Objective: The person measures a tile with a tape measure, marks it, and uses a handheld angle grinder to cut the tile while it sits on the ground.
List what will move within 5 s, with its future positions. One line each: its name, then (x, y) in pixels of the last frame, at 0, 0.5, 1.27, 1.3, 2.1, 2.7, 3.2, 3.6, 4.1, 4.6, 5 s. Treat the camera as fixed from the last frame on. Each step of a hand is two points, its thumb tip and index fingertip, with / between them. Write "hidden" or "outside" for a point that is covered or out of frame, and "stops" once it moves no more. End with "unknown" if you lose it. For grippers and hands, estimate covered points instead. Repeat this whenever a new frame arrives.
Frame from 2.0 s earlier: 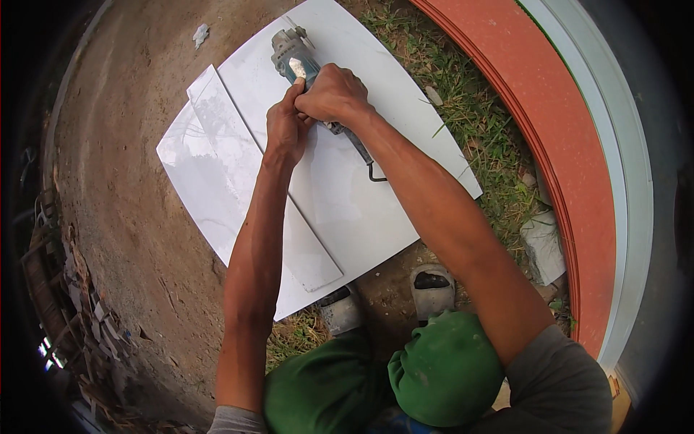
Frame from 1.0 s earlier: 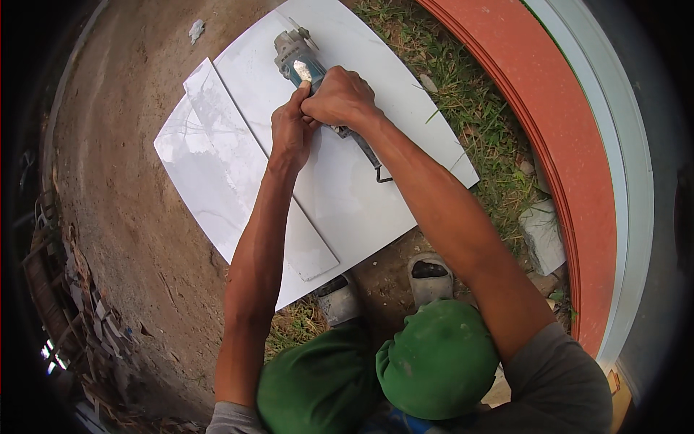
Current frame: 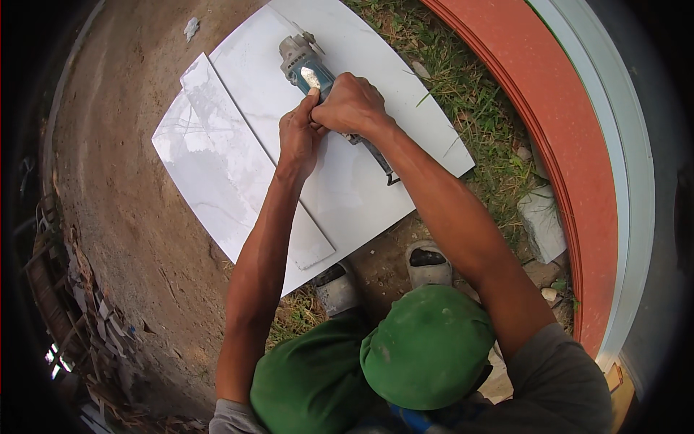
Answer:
teal angle grinder: (314, 78) (336, 110) (336, 219) (335, 223) (317, 102) (321, 89) (324, 91) (324, 91) (319, 85) (316, 83) (323, 90)
left hand: (312, 90)/(329, 101) (311, 135)/(332, 139) (376, 327)/(363, 341) (378, 328)/(367, 340) (327, 121)/(344, 123) (327, 104)/(340, 109) (330, 107)/(342, 112) (328, 107)/(342, 111) (322, 100)/(336, 100) (321, 98)/(334, 99) (327, 107)/(340, 107)
right hand: (322, 120)/(336, 114) (335, 151)/(362, 132) (362, 252)/(375, 221) (359, 258)/(372, 227) (330, 141)/(345, 134) (335, 129)/(345, 126) (336, 133)/(346, 129) (333, 136)/(344, 128) (328, 127)/(338, 117) (327, 124)/(338, 114) (334, 132)/(346, 121)

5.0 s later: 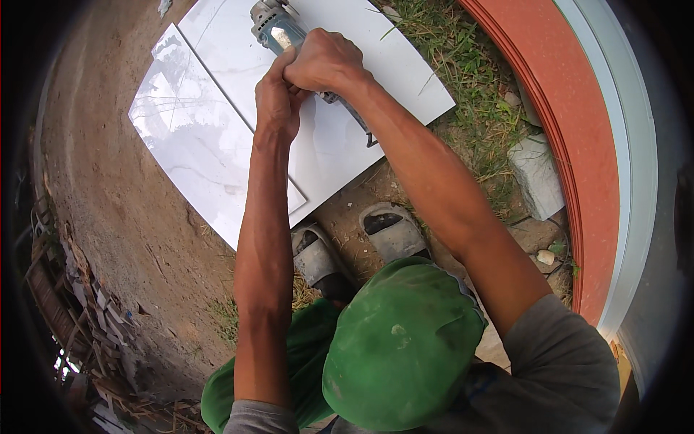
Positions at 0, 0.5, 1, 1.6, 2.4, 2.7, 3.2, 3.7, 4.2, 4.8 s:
teal angle grinder: (285, 37) (292, 46) (305, 54) (316, 67) (327, 79) (320, 71) (330, 85) (340, 94) (349, 103) (349, 104)
left hand: (288, 51)/(305, 53) (297, 60)/(315, 64) (307, 71)/(324, 72) (321, 81)/(339, 89) (330, 98)/(348, 100) (324, 88)/(341, 98) (334, 101)/(350, 114) (345, 112)/(361, 123) (353, 124)/(368, 126) (355, 121)/(369, 137)
right hand: (297, 76)/(311, 67) (306, 86)/(320, 78) (318, 93)/(332, 88) (333, 106)/(346, 104) (343, 117)/(356, 116) (335, 113)/(348, 110) (345, 124)/(358, 122) (356, 132)/(369, 129) (365, 143)/(378, 139) (366, 143)/(378, 140)

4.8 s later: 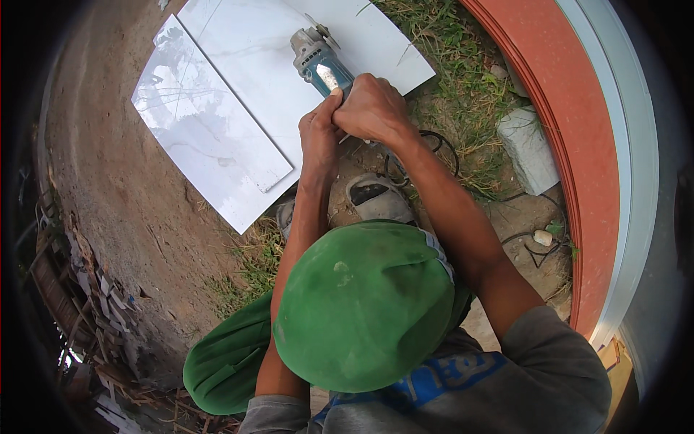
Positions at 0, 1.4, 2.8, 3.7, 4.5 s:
teal angle grinder: (330, 76) (351, 100) (374, 126) (385, 143) (369, 113)
left hand: (335, 91)/(350, 106) (361, 112)/(370, 132) (385, 134)/(390, 144) (399, 150)/(392, 164) (381, 121)/(379, 141)
right hand: (346, 111)/(360, 110) (370, 135)/(381, 134) (388, 165)/(400, 161) (402, 180)/(412, 171) (381, 155)/(396, 144)

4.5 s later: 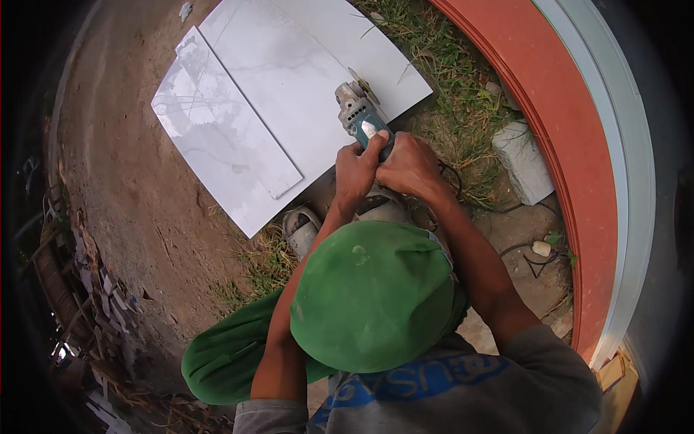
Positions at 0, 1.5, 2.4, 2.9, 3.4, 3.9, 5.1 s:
teal angle grinder: (371, 129) (348, 100) (313, 63) (298, 48) (288, 37) (279, 30) (259, 14)
left hand: (381, 136)/(381, 155) (359, 103)/(363, 127) (321, 63)/(331, 87) (305, 48)/(317, 69) (293, 38)/(305, 60) (285, 29)/(296, 50) (266, 13)/(275, 32)
right hand: (382, 167)/(396, 158) (365, 136)/(376, 132) (329, 98)/(341, 95) (313, 81)/(325, 78) (299, 71)/(313, 67) (291, 60)/(304, 56) (270, 39)/(282, 35)

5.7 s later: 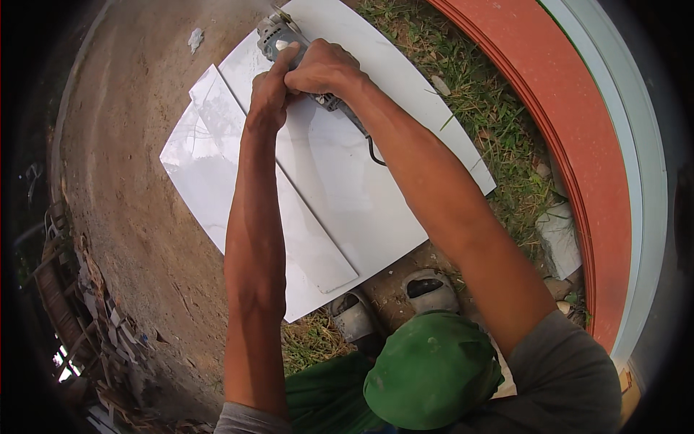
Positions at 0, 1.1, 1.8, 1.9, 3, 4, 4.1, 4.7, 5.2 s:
teal angle grinder: (287, 48) (267, 31) (268, 29) (267, 29) (337, 104) (317, 120) (302, 103) (300, 84) (303, 78)
left hand: (294, 48)/(302, 69) (271, 31)/(280, 43) (270, 28)/(281, 44) (270, 27)/(281, 44) outside unknown
right hand: (302, 85)/(312, 78) (276, 69)/(286, 57) (274, 63)/(283, 52) (274, 63)/(283, 52) (353, 150)/(369, 123) (334, 164)/(349, 152) (320, 146)/(337, 137) (281, 71)/(291, 70) (278, 62)/(288, 59)

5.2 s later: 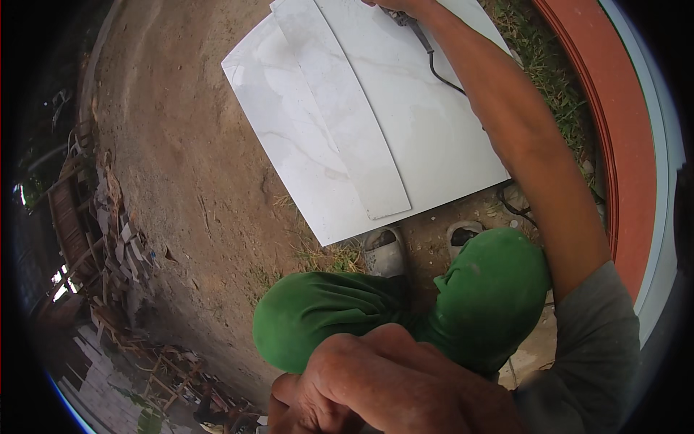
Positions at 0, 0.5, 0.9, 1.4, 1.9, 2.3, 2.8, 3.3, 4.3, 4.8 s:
teal angle grinder: (397, 14) (397, 13) (398, 13) (399, 12) (402, 13) (402, 12) (403, 14) (404, 20) (414, 33) (419, 41)
right hand: outside outside outside outside outside outside (382, 1)/outside (385, 6)/(397, 3) (395, 17)/(407, 13) (400, 25)/(412, 22)

